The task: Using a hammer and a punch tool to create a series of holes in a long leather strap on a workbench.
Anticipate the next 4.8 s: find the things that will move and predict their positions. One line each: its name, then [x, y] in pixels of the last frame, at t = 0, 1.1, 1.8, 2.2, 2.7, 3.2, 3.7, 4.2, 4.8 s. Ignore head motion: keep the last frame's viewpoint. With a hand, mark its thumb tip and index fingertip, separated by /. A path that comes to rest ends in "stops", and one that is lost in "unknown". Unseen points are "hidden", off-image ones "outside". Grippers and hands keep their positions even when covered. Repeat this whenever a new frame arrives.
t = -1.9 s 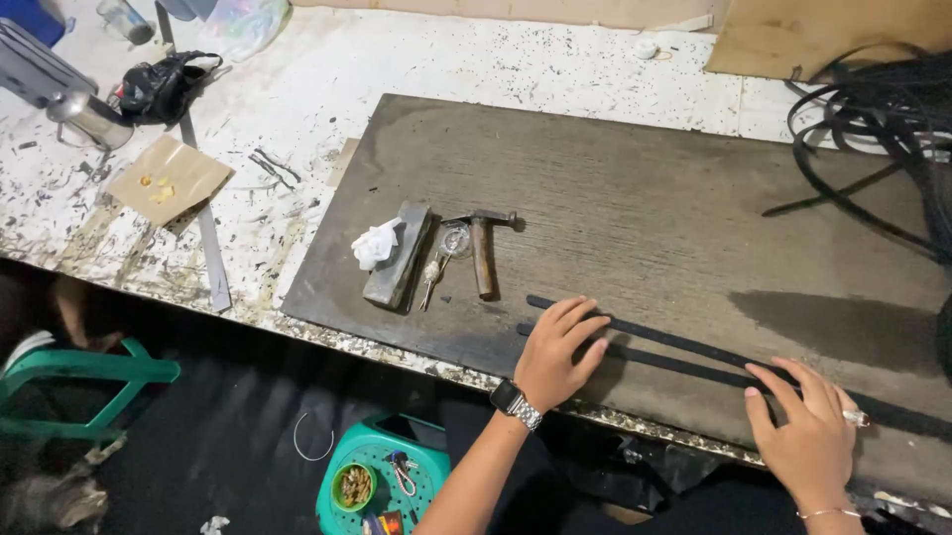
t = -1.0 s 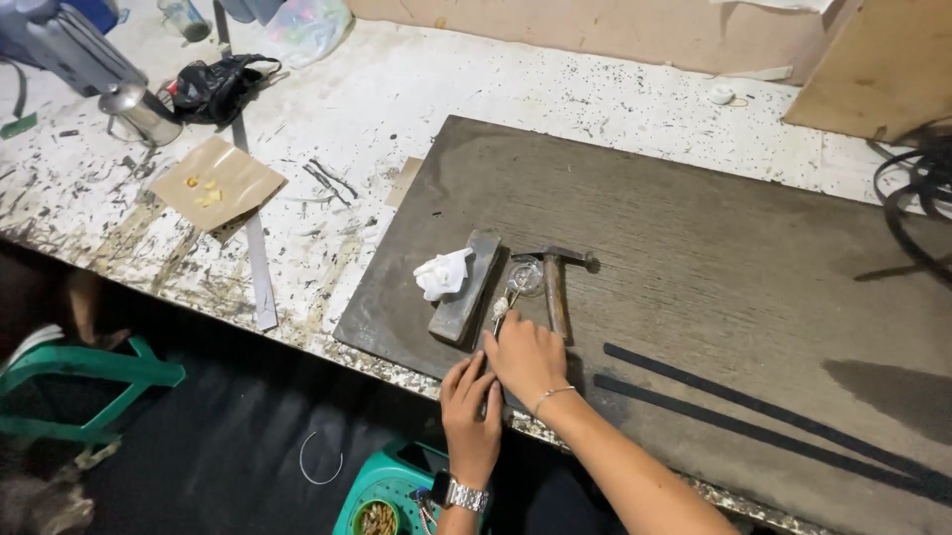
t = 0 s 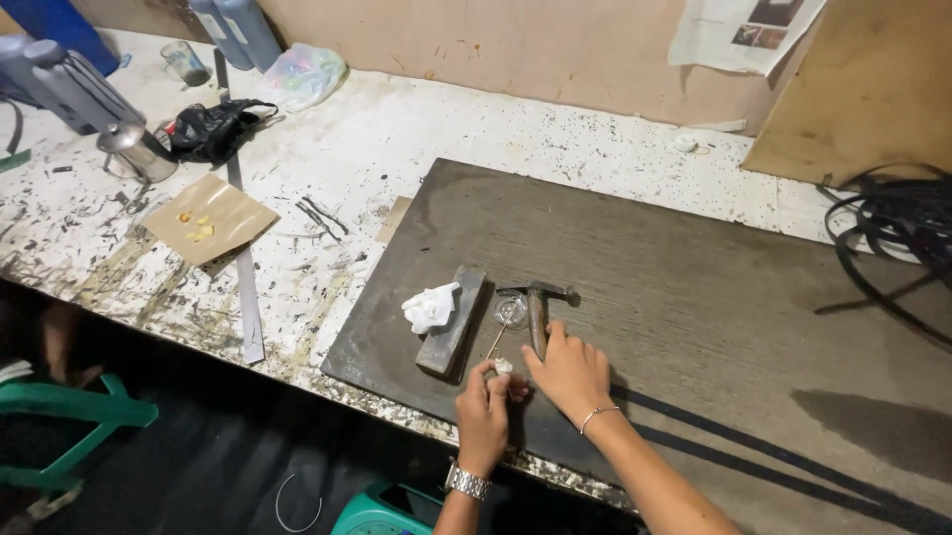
wooden-handled hammer: [537, 314] [578, 299] stops
metal punch with white wrapping: [503, 367] [483, 367] [485, 367] [480, 377] [473, 380] [468, 382] [473, 375] [470, 378] [463, 376]
small clear round dish: [512, 311] [498, 314] [497, 312] [497, 312] [502, 308] [496, 331] [497, 343] [510, 309] [505, 314]
thin brass-colored rod: [498, 339] [498, 339] [498, 339] [498, 339] [498, 339] [498, 339] [517, 334] [525, 344] [542, 338]
left hand: [503, 375]/[501, 367] [492, 374]/[489, 361] [493, 376]/[486, 362] [482, 382]/[471, 365] [473, 387]/[469, 371] stops
right hand: [527, 348]/[552, 336] [497, 330]/[499, 284] [521, 338]/[515, 308] [537, 368]/[530, 337] [517, 329]/[508, 284] [499, 349]/[493, 302] [519, 363]/[512, 329] [533, 358]/[529, 342] [497, 331]/[497, 281]

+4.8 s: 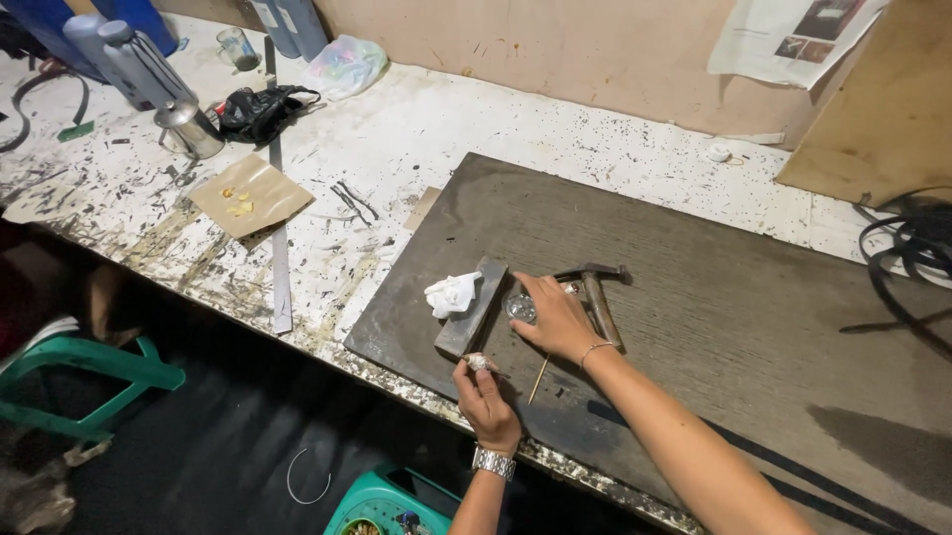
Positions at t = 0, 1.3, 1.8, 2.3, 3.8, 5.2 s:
metal punch with white wrapping: [476, 361] [535, 381] [537, 366] hidden hidden [519, 307]
small clear round dish: [521, 308] [508, 334] [508, 334] [511, 330] [533, 348] [516, 343]
left hand: [480, 372]/[479, 357] [537, 384]/[539, 366] [526, 376]/[533, 344] [509, 376]/[509, 353] [493, 384]/[507, 390] [508, 380]/[510, 389]
right hand: [512, 323]/[515, 275] [542, 389]/[537, 366] [534, 375]/[538, 363] [501, 345]/[512, 293] [531, 367]/[538, 320] [509, 313]/[510, 305]

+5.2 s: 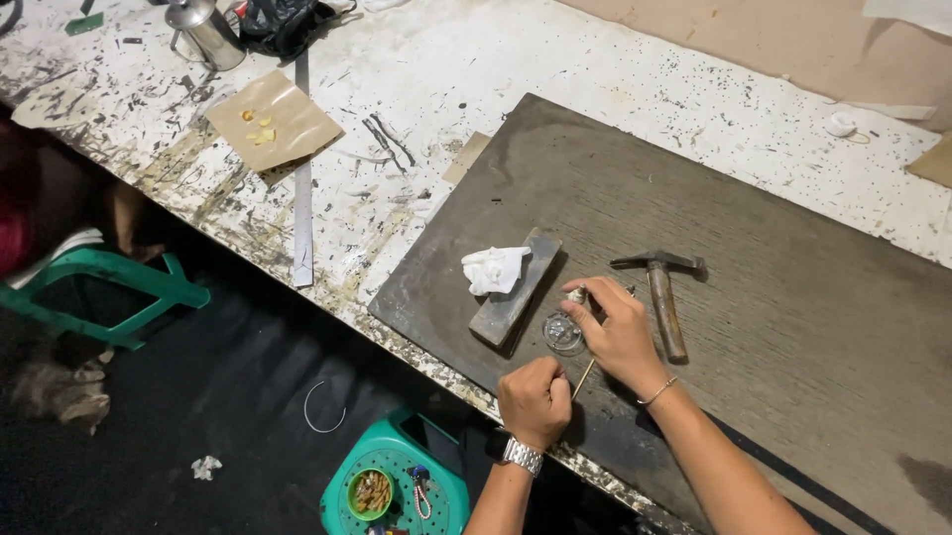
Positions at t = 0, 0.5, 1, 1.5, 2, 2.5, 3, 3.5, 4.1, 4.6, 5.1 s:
metal punch with white wrapping: [577, 297] [579, 300] [584, 312] [576, 310] [722, 402] outside outside [760, 457] [615, 377] [635, 386] [645, 400]
left hand: [552, 378]/[553, 389] [552, 379]/[550, 391] [550, 379]/[552, 392] [550, 380]/[552, 393] [546, 383]/[555, 380] outside [814, 526]/[819, 510] [659, 440]/[664, 427] [546, 423]/[552, 410] [558, 436]/[566, 428] [824, 513]/[840, 498]
right hand: [565, 304]/[566, 293] [565, 310]/[568, 296] [571, 320]/[576, 305] [563, 322]/[569, 303] [724, 403]/[730, 390] outside outside [766, 472]/[763, 449] [613, 374]/[636, 355] [635, 393]/[655, 357] outside

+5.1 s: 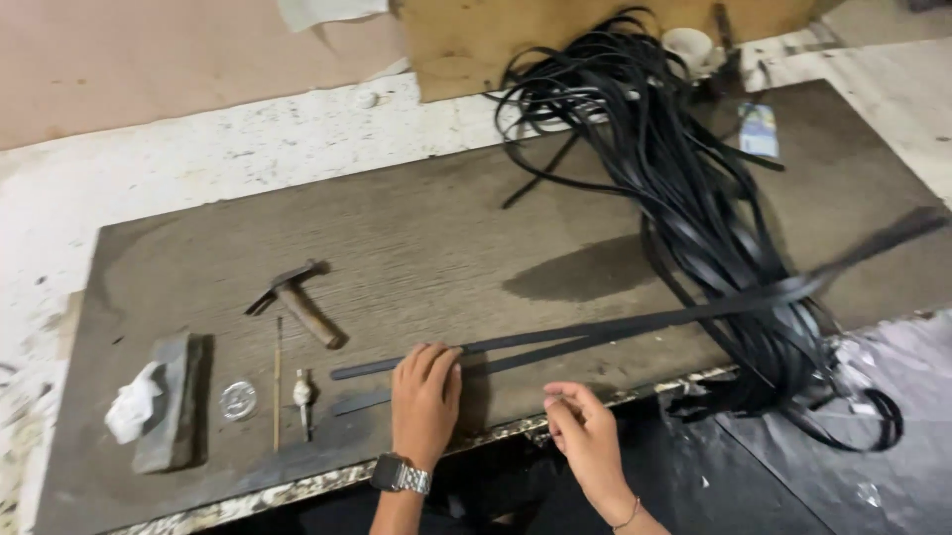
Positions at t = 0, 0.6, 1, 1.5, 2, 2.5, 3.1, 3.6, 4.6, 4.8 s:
long black leather strap: [602, 340] [602, 340] [602, 340] [623, 335] [667, 349] [731, 349] [545, 227] [430, 237] [422, 246] [422, 246]
left hand: [455, 368]/[458, 351] [466, 345]/[469, 337] [473, 350]/[477, 345] [624, 356]/[618, 340] [656, 326]/[655, 310] [671, 355]/[655, 351] [520, 379]/[515, 369] [448, 304]/[446, 304] [442, 392]/[437, 370] [440, 391]/[434, 367]
right hand: [549, 399]/[541, 394] [660, 359]/[660, 336] [659, 342]/[688, 326] [670, 330]/[683, 322] [713, 319]/[704, 329] [903, 321]/[880, 311] [561, 13]/[529, 30] [460, 368]/[452, 335] [453, 405]/[440, 353] [448, 400]/[437, 349]

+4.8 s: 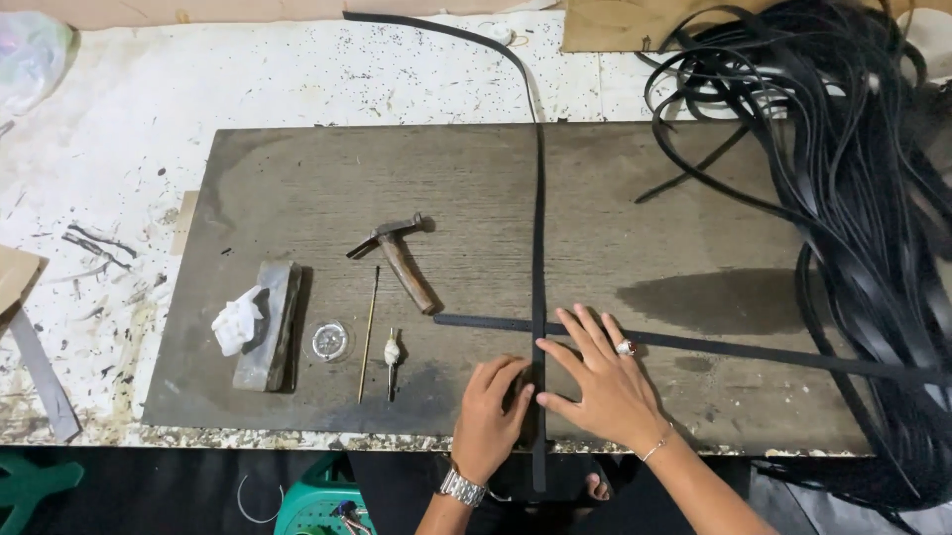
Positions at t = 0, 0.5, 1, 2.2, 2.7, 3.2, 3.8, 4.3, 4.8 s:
metal punch with white wrapping: [393, 355] [393, 355] [392, 327] [509, 342] [525, 344] [522, 347] [510, 338] [525, 343] [530, 347]
left hand: [530, 385]/[529, 358] [519, 374]/[523, 358] [405, 336]/[384, 342] [509, 346]/[510, 325] [530, 347]/[536, 330] [537, 354]/[524, 335] [514, 338]/[514, 322] [533, 349]/[529, 334] [538, 354]/[534, 338]
right hand: [535, 394]/[535, 339] [530, 404]/[532, 332] [533, 406]/[534, 336] [540, 419]/[532, 345] stops

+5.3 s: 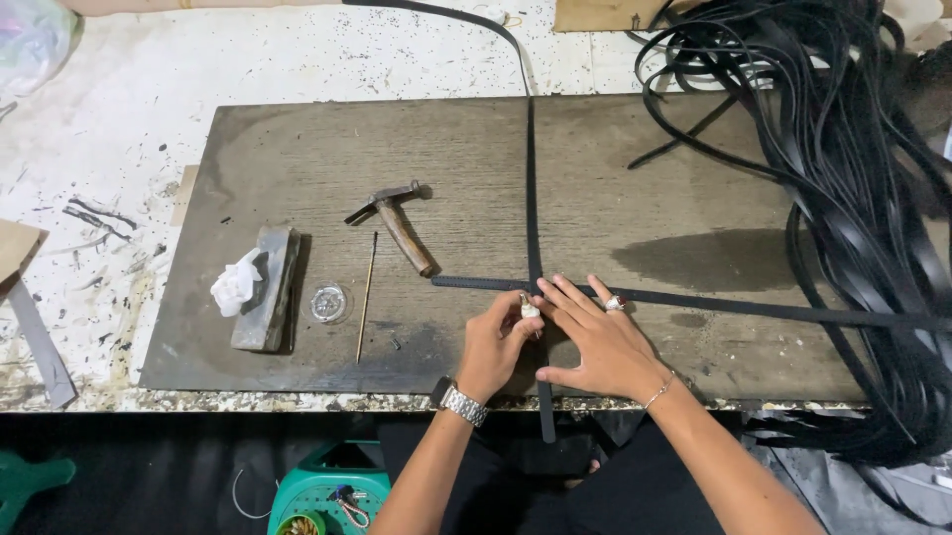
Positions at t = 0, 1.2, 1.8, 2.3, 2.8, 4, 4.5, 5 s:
wooden-handled hammer: [397, 226] [485, 201] [595, 341] [637, 346] [644, 265] stops
metal punch with white wrapping: [530, 311] [545, 337] [548, 341] [549, 340] [548, 339] [527, 317] [533, 321] [549, 339]
left hand: [538, 320]/[528, 302] [553, 347]/[550, 332] [553, 351]/[559, 316] [554, 352]/[554, 324] [557, 351]/[552, 324] [546, 322]/[540, 302] [549, 331]/[541, 306] [562, 351]/[559, 325]
right hand: [532, 380]/[534, 303] [496, 219]/[514, 229] [619, 382]/[616, 347] [648, 390]/[654, 357] [650, 291]/[666, 274] [536, 387]/[549, 334] [542, 389]/[549, 331] [646, 283]/[662, 267]

